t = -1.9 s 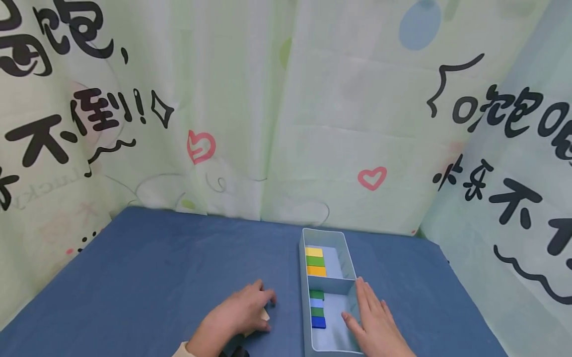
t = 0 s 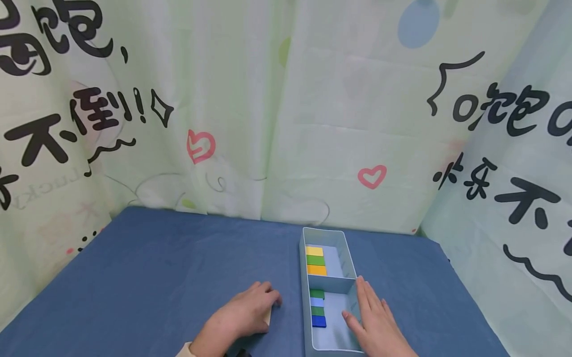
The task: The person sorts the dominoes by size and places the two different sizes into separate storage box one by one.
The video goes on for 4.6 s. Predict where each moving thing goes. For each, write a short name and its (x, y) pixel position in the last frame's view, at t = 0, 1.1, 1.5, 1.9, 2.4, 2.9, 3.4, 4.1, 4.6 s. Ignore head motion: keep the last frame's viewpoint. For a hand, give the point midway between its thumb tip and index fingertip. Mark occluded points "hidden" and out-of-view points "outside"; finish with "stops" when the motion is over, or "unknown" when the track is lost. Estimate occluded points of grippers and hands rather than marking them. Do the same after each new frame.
large beige wooden domino: (267, 316) (275, 301) (286, 282) (292, 276) (307, 270) (326, 268) (338, 268) stops
left hand: (282, 314) (290, 297) (300, 279) (306, 272) (318, 266) (335, 266) (343, 267) (349, 271) (350, 273)

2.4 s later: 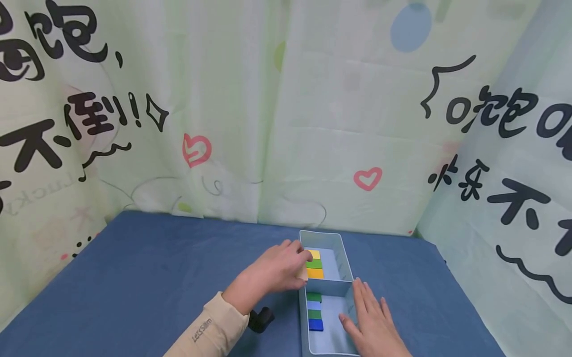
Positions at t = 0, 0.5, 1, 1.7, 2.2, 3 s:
large beige wooden domino: (303, 273) (322, 270) (334, 270) (337, 275) (335, 271) hidden
left hand: (315, 269) (331, 268) (340, 269) (346, 273) (347, 275) (340, 277)

